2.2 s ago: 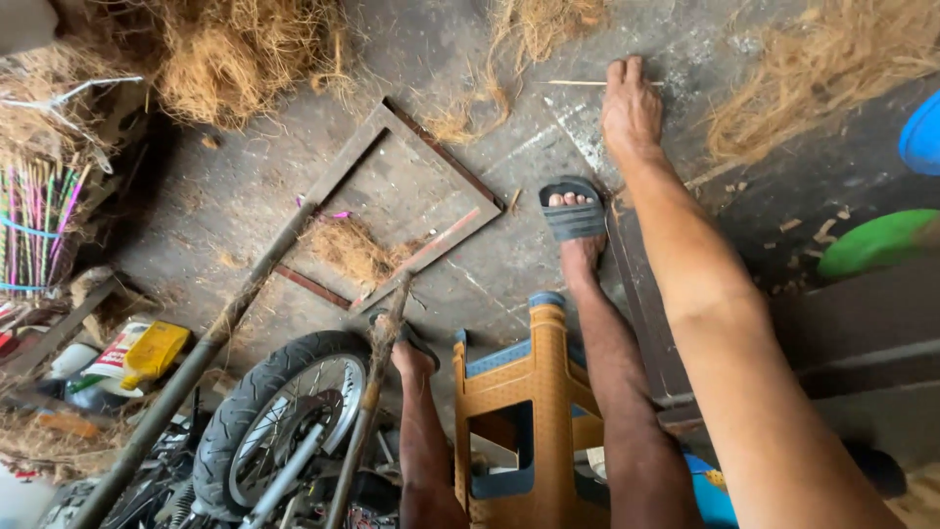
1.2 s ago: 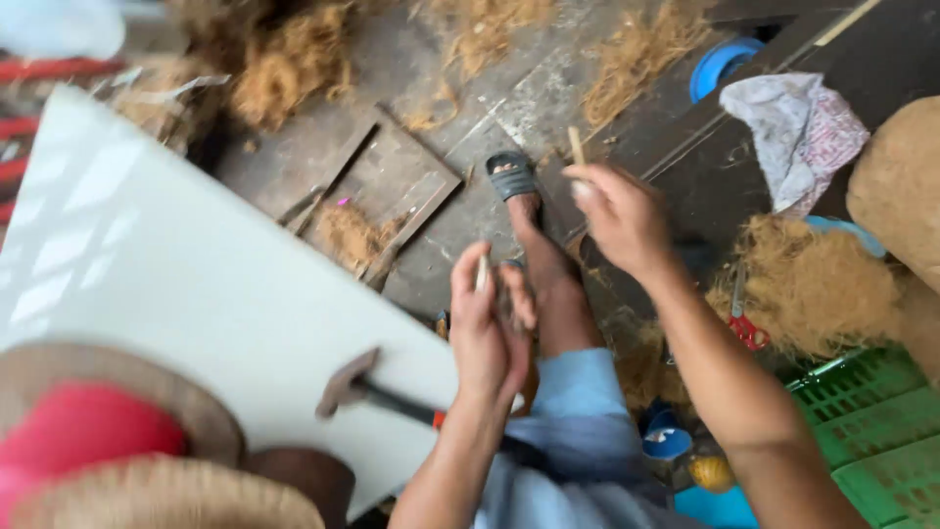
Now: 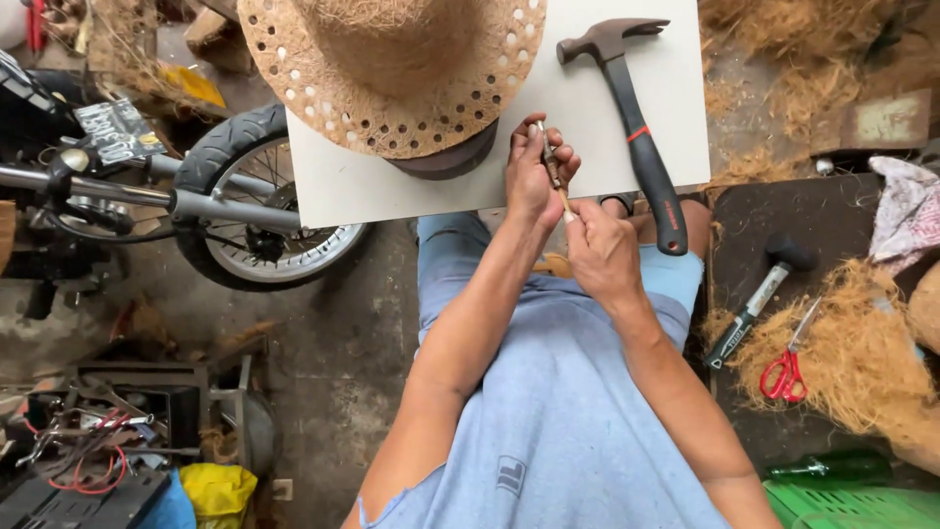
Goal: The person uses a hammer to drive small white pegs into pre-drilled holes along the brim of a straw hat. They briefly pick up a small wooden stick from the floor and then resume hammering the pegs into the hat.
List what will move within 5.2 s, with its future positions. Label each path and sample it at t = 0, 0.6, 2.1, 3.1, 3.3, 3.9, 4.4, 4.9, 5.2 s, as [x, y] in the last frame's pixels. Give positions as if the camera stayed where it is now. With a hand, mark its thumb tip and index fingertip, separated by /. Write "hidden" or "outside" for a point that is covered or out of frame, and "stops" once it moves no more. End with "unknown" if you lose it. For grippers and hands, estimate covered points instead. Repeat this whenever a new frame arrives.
thin wooden stick: [571, 217] [567, 214] [583, 169] [566, 160] [561, 157] [605, 143] [826, 231] [836, 176] [806, 136]
small metal hole punch: [549, 157] [545, 162] [550, 159] [551, 158] [550, 157] [548, 156] [587, 155] [708, 181] [766, 142]
left hand: [531, 128]/[538, 119] [530, 129]/[535, 122] [547, 129]/[550, 122] [545, 126]/[549, 120] [545, 126]/[548, 119] [542, 129]/[540, 120] [593, 140]/[590, 134] [734, 186]/[725, 172] [786, 143]/[774, 151]
right hand: [571, 217]/[563, 211] [572, 218]/[566, 212] [570, 164]/[552, 159] [562, 162]/[554, 152] [555, 167]/[551, 153] [575, 162]/[574, 161] [809, 207]/[806, 204] [809, 189]/[808, 185] [781, 142]/[772, 139]

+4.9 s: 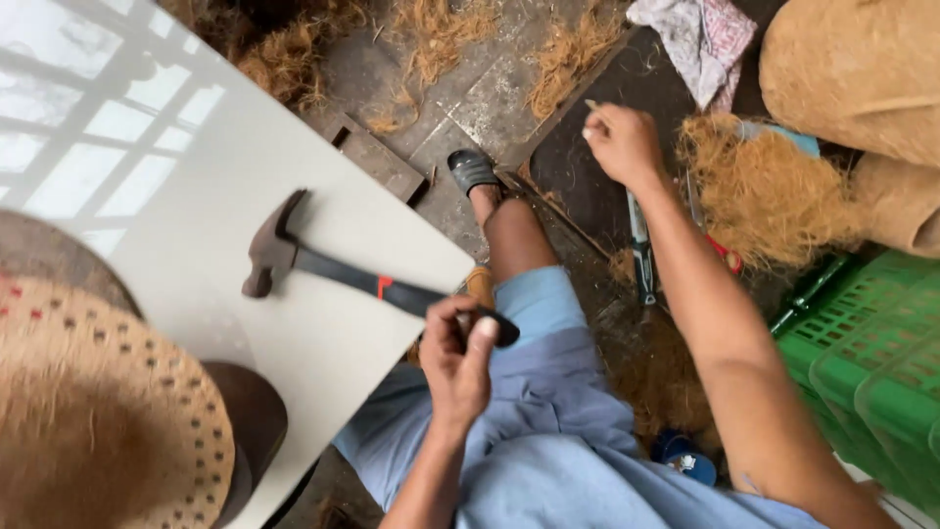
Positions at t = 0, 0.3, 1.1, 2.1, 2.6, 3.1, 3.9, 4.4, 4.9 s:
thin wooden stick: [602, 115] [569, 50] [685, 129] [672, 158] stops
small metal hole punch: [461, 332] [479, 248] [510, 291] hidden hidden hidden hidden outside [268, 425]
straw hat with perforated brim: [73, 433] [73, 433] [73, 433] [51, 410] [76, 451] [56, 459] [59, 513] [54, 525] [99, 438]
left hand: [486, 318]/[473, 298] [494, 247]/[499, 236] [496, 276]/[510, 264] outside/[134, 528] outside outside/[207, 527] [213, 524]/[226, 516] outside outside
right hand: [595, 129]/[592, 126] [551, 57]/[544, 58] [655, 123]/[685, 112] [195, 350]/[183, 323] [172, 319]/[160, 285] [169, 347]/[145, 323] [229, 427]/[212, 423] outside [268, 440]/[266, 434]

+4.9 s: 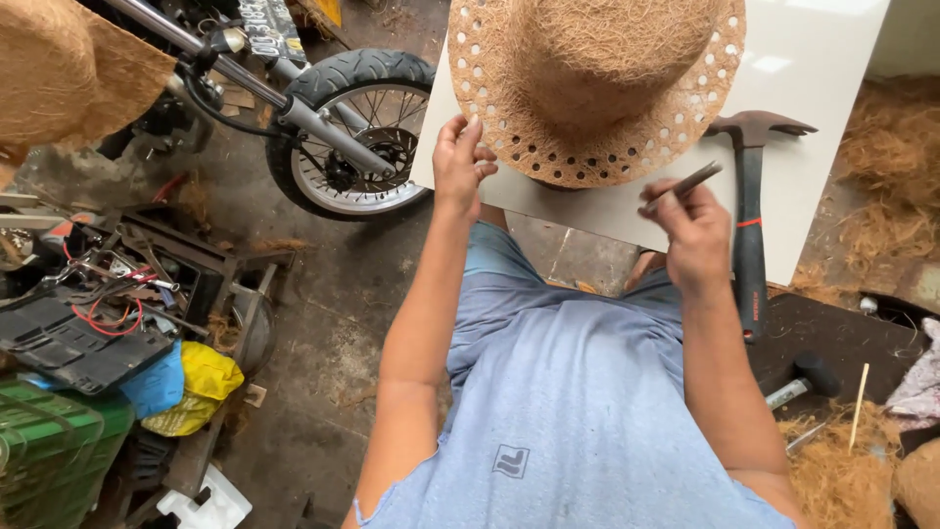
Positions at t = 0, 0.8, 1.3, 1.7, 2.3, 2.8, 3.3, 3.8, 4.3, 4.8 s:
small metal hole punch: [681, 187] [602, 135] [586, 132] [579, 134] [578, 133] [570, 127] stops
straw hat with perforated brim: [596, 56] [569, 66] stops
claw hammer with black and red handle: [749, 215] [749, 215] [749, 215] [749, 215] [749, 215] [749, 215] [736, 209] [773, 208] [742, 209] [649, 210]
left hand: [478, 123]/[469, 122] [521, 152]/[514, 133] [504, 130]/[507, 112] [440, 142]/[437, 129] [573, 141]/[570, 110] [575, 138]/[572, 120] [573, 143]/[573, 128] stops
right hand: [660, 191]/[657, 186] [589, 155]/[594, 152] [580, 151]/[577, 142] [576, 146]/[577, 139] [579, 141]/[590, 144] [643, 141]/[636, 122] [738, 189]/[763, 169] [790, 184]/[829, 171] [740, 171]/[761, 126] [679, 163]/[664, 124]

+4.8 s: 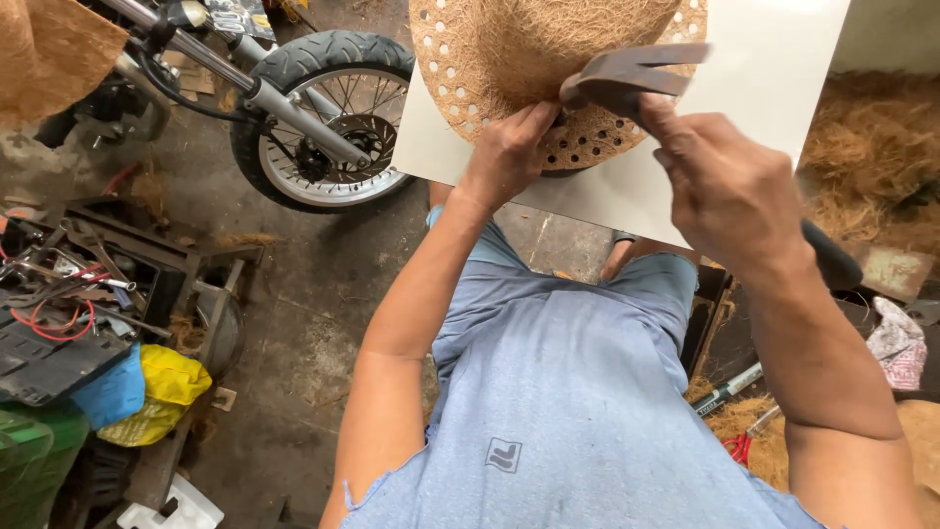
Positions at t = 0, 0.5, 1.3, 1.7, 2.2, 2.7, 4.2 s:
small metal hole punch: [560, 110] [565, 110] [563, 113] [555, 125] [524, 99] [565, 104] [577, 105]
claw hammer with black and red handle: [712, 165] [771, 134] [730, 148] [704, 183] [706, 234] [712, 239] [817, 179]
left hand: [555, 126]/[558, 107] [541, 127]/[557, 109] [554, 124]/[559, 105] [558, 128]/[552, 126] [550, 112]/[546, 98] [582, 119]/[572, 111] [582, 118]/[578, 106]
right hand: [673, 143]/[663, 100] [736, 151]/[760, 111] [700, 132]/[723, 94] [677, 172]/[695, 102] [688, 212]/[715, 158] [693, 220]/[722, 169] [738, 136]/[759, 100]

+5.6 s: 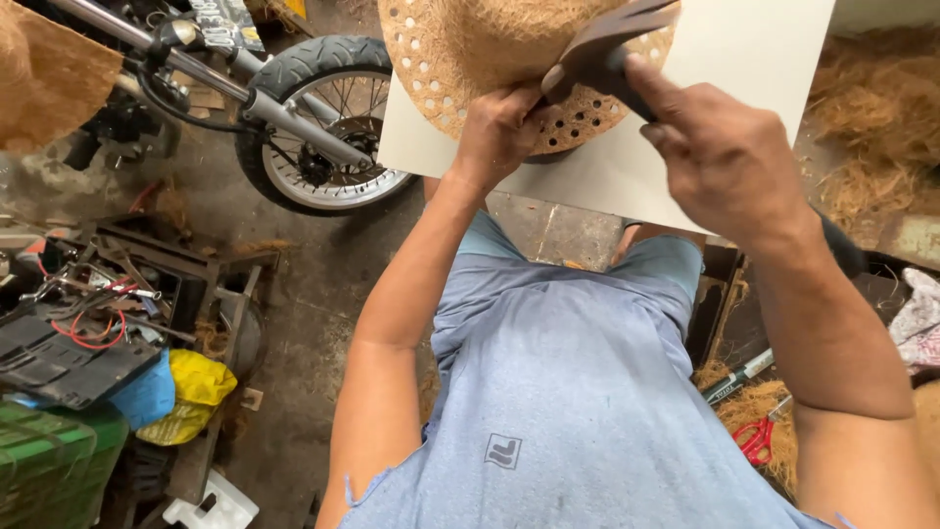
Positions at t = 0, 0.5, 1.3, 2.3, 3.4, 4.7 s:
small metal hole punch: [540, 100] [508, 93] [541, 91] [536, 112] [528, 93] [544, 86]
claw hammer with black and red handle: [705, 147] [725, 185] [711, 192] [705, 147] [690, 203] [690, 212]
left hand: [552, 103]/[550, 89] [537, 100]/[532, 97] [551, 104]/[544, 95] [545, 114]/[542, 112] [555, 101]/[536, 101] [559, 102]/[547, 87]
right hand: [659, 126]/[643, 53] [715, 149]/[751, 83] [698, 156]/[724, 98] [665, 132]/[674, 55] [677, 166]/[701, 107] [675, 176]/[697, 118]

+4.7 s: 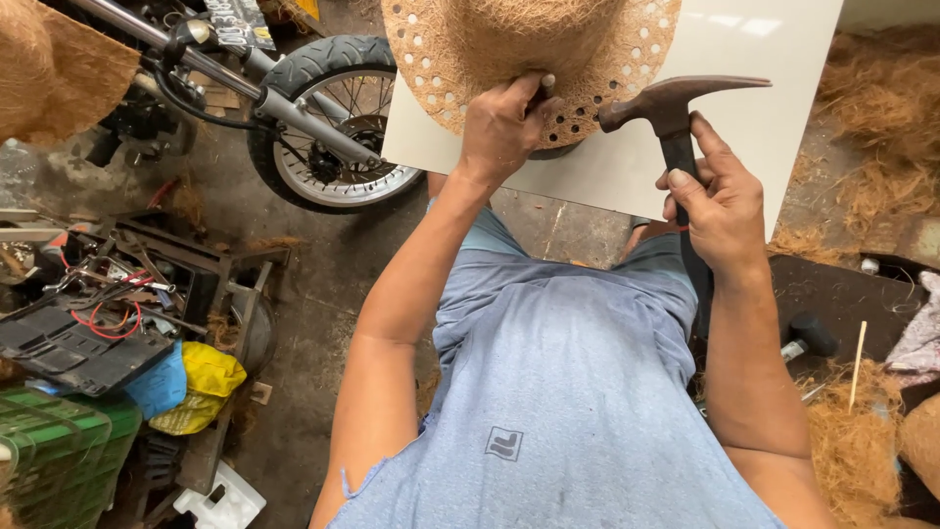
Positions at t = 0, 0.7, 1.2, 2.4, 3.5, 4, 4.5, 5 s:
small metal hole punch: [543, 87] [544, 101] [548, 87] [546, 86] [504, 83] [526, 90] [533, 88] [542, 87]
claw hammer with black and red handle: [689, 210] [702, 151] [709, 134] [712, 216] [653, 160] [659, 179] [659, 178] [743, 146]
left hand: [559, 102]/[546, 87] [557, 103]/[548, 89] [548, 101]/[546, 96] [560, 100]/[556, 84] [525, 95]/[515, 105] [544, 101]/[529, 107] [546, 103]/[529, 104] [543, 101]/[541, 85]
right hand: [673, 175]/[695, 117] [683, 116]/[647, 98] [649, 123]/[617, 56] [714, 164]/[744, 125] [673, 102]/[677, 115] [680, 124]/[677, 137] [680, 124]/[679, 139] [741, 101]/[748, 76]

